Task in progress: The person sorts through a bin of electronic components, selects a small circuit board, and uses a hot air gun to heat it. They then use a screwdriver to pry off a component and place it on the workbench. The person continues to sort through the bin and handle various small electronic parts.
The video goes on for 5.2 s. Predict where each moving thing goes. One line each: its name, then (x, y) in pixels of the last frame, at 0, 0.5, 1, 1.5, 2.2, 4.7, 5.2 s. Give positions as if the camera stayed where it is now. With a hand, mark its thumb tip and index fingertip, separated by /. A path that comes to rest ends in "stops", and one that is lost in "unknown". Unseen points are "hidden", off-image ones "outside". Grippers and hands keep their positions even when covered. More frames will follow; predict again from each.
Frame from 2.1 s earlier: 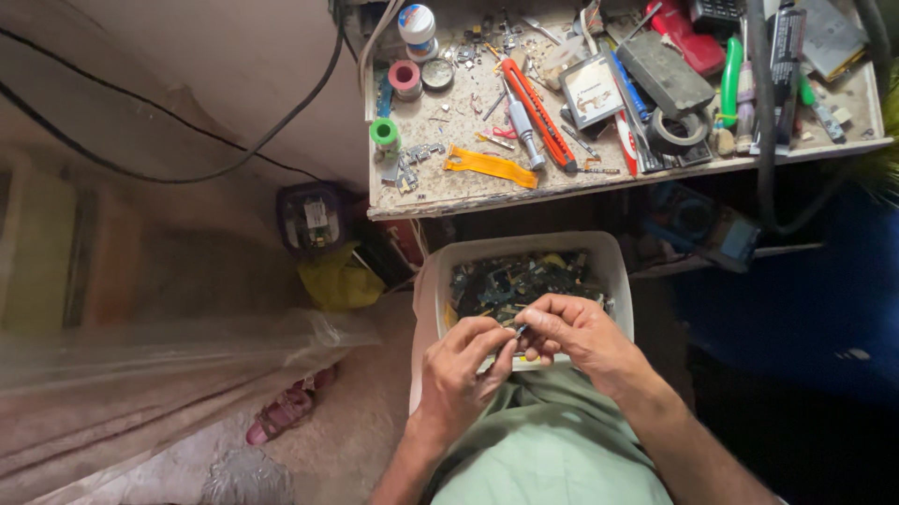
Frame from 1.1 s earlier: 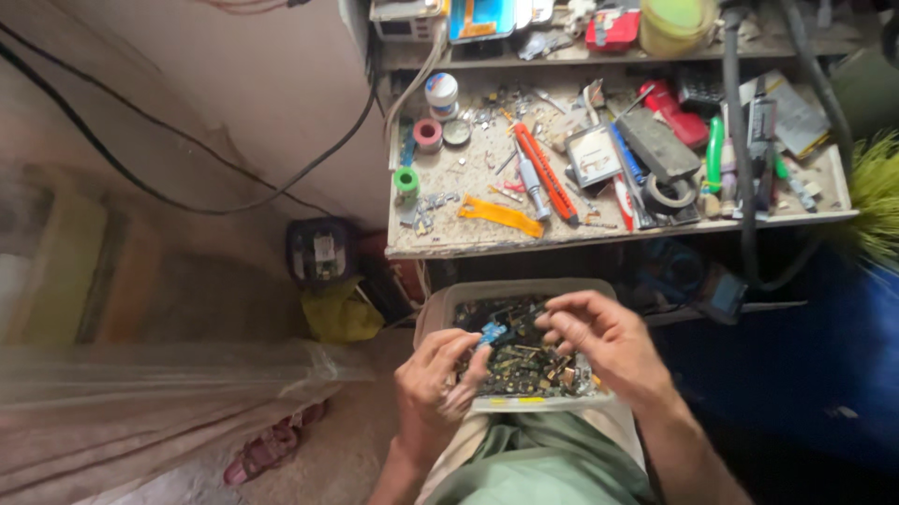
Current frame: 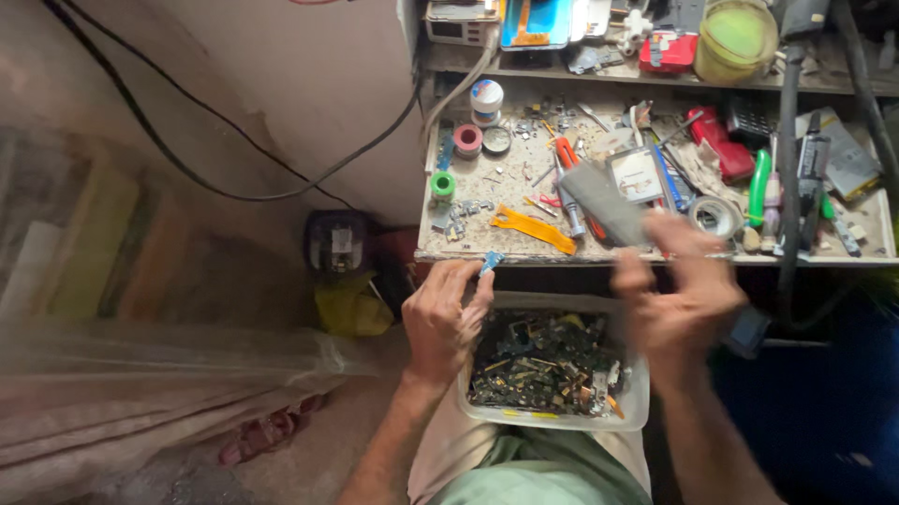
grey rectangular block: (607, 205) (510, 242) stops
left hand: (489, 275)/(478, 266) (492, 277)/(479, 265) (478, 308)/(463, 290) (477, 354)/(474, 339) (481, 357)/(478, 344) unknown
right hand: (629, 245)/(655, 224) (526, 283)/(545, 255) (605, 252)/(614, 236) (682, 218)/(687, 213) (680, 218)/(692, 206) outside outside

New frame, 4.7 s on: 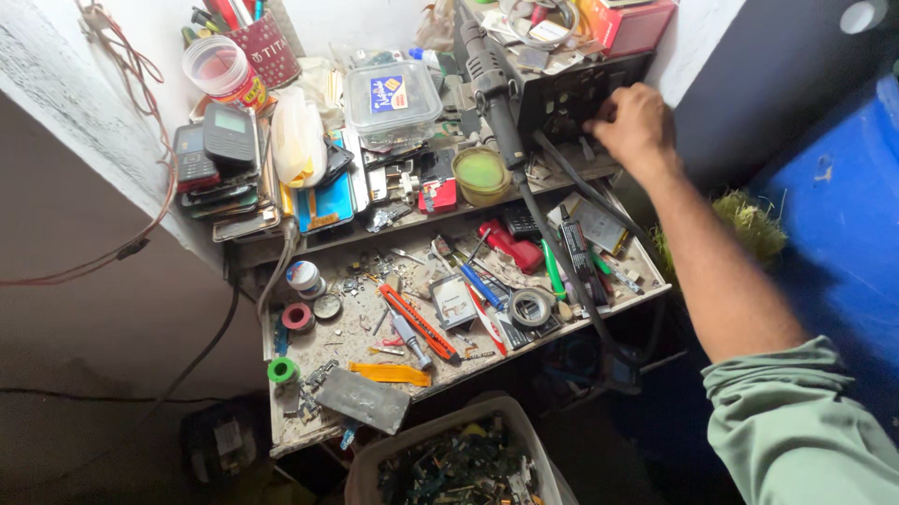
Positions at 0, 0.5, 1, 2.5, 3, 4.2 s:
hot air gun with hose: (492, 87) (492, 87) (492, 87) (431, 390) (497, 396) (444, 380)
metal tweezers: hidden hidden hidden hidden (500, 447) outside
right hand: (589, 127)/(607, 120) (571, 136)/(583, 123) (571, 142)/(577, 125) outside/(539, 494) (545, 441)/(556, 401) (338, 363)/(362, 339)

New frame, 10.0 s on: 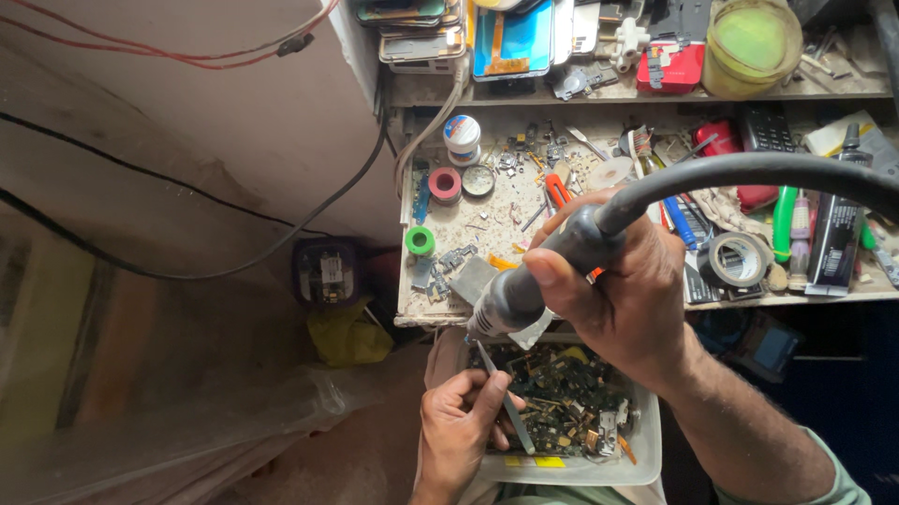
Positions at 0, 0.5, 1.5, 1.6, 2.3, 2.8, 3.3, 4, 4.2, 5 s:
hot air gun with hose: (539, 275) (537, 271) (546, 271) (545, 272) (648, 196) outside outside outside stops
metal tweezers: (506, 397) (504, 396) (504, 395) (503, 396) (503, 402) (497, 409) (489, 405) (470, 411) (464, 400) (462, 403)
tiny silver metal component: hidden hidden hidden hidden (475, 344) (476, 355) (473, 357) (445, 357) (446, 353) (442, 344)
left hand: (501, 379)/(511, 393) (501, 377)/(510, 391) (499, 375)/(508, 393) (499, 375)/(508, 392) (497, 389)/(509, 399) (499, 402)/(503, 407) (494, 403)/(498, 407) (466, 397)/(466, 400) (469, 397)/(473, 397) (463, 390)/(466, 391)
right hand: (530, 258)/(554, 237) (530, 256)/(552, 231) (536, 252)/(564, 232) (536, 251)/(561, 230) (793, 181)/(724, 158) outside outside outside outside outside

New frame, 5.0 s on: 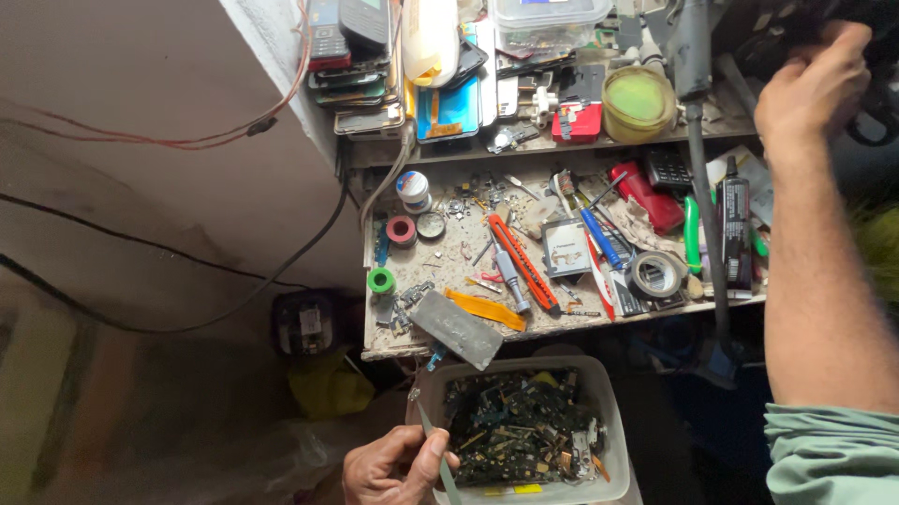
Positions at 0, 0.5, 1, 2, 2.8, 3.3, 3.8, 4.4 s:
small blue circuit board: (434, 359) (434, 359) (434, 359) (436, 358) (422, 326) (414, 307) stops
grey rectangular block: (457, 328) (457, 328) (457, 328) (458, 327) (557, 264) (600, 257) (650, 247) (635, 247)
metal tweezers: (438, 452) (393, 333) (402, 351) (420, 384) (414, 310) (363, 365) (424, 438) (429, 425)
left hand: (438, 439)/(442, 439) (398, 346)/(389, 348) (391, 313)/(387, 312) (424, 387)/(416, 356) (392, 323)/(393, 318) (361, 367)/(365, 336) (455, 418)/(450, 415) (451, 420)/(460, 411)
right hand: (810, 74)/(826, 42) (829, 63)/(846, 32) (749, 220)/(770, 198) (485, 379)/(488, 326) (575, 310)/(595, 278) (612, 301)/(636, 282) (648, 287)/(682, 279) (630, 285)/(659, 272)

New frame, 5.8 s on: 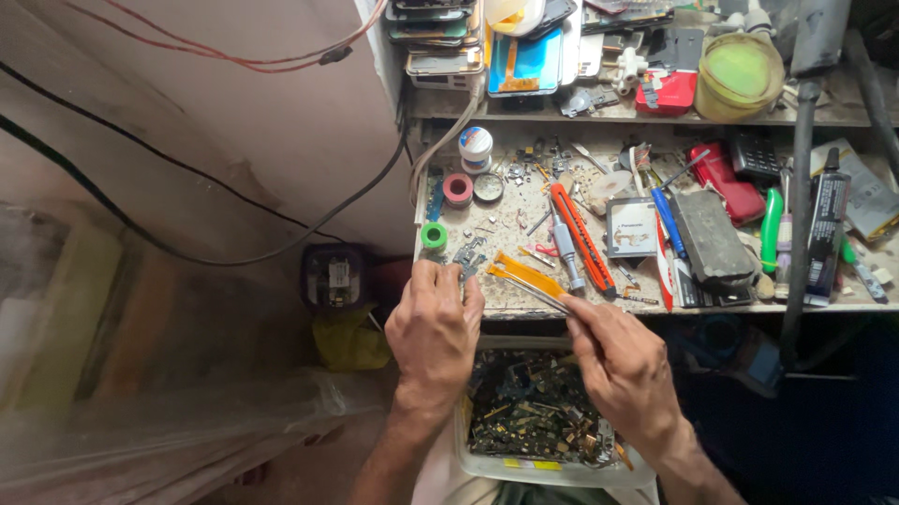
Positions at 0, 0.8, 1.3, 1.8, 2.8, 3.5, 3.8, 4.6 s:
small blue circuit board: (468, 271) (478, 276) stops
right hand: (575, 326)/(570, 301) (568, 305)/(574, 297) (556, 312)/(562, 294) (545, 302)/(552, 296) stops

